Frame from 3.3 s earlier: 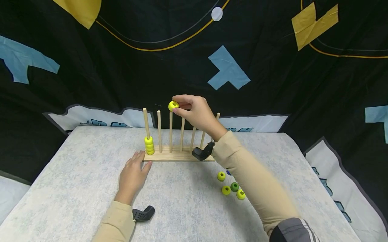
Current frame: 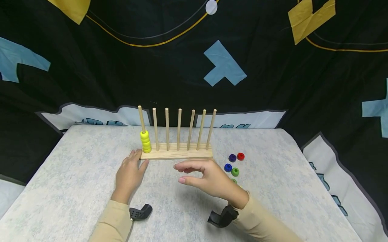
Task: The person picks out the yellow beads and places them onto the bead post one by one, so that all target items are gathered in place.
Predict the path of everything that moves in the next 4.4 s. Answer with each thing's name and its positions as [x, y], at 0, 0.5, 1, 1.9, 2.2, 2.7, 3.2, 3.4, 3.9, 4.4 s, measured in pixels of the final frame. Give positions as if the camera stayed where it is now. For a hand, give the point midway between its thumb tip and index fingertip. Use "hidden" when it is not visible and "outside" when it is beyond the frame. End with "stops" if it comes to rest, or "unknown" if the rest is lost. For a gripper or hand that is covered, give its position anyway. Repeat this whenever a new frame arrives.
yellow bead: [217, 174] [217, 174] [217, 174] [218, 173] [215, 170] [198, 162] [184, 147] [180, 134] [178, 107] [162, 100]
right hand: [173, 172] [191, 177] [210, 172] [211, 172] [208, 170] [192, 163] [178, 147] [175, 134] [172, 107] [156, 100]

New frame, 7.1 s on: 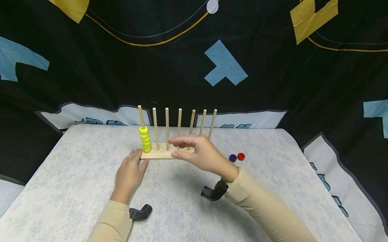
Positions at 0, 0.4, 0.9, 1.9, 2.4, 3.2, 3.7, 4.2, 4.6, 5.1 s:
yellow bead: hidden hidden hidden [225, 188] [220, 183] [193, 162] [188, 123] [179, 105] [161, 98] [141, 103]
right hand: [167, 149] [177, 170] [195, 179] [216, 188] [212, 183] [185, 162] [180, 124] [171, 105] [155, 99] [135, 103]

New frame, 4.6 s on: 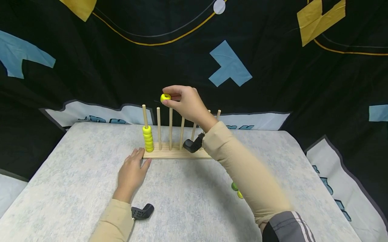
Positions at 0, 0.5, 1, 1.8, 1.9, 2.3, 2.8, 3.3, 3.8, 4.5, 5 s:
yellow bead: [166, 98] [145, 102] [146, 125] stops
yellow bead: [240, 194] [240, 194] [240, 194] [240, 194] [240, 194] [240, 194] [240, 194] [240, 194] [242, 192] [240, 181] [217, 170]
right hand: [159, 98] [139, 102] [141, 103] [179, 124] [185, 128] [208, 139] [226, 163] [232, 184] [235, 191] [233, 180] [211, 169]

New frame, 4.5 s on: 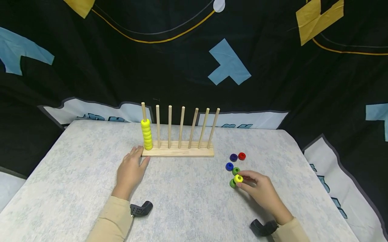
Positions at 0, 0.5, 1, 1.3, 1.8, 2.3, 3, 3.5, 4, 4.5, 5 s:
yellow bead: [238, 179] [215, 168] [203, 132] [195, 112] [178, 99] [151, 99] [143, 101] [142, 103] [145, 118] stops
right hand: [231, 178] [210, 167] [197, 133] [191, 113] [173, 99] [146, 100] [138, 103] [138, 104] [141, 102] [149, 114] [159, 128]

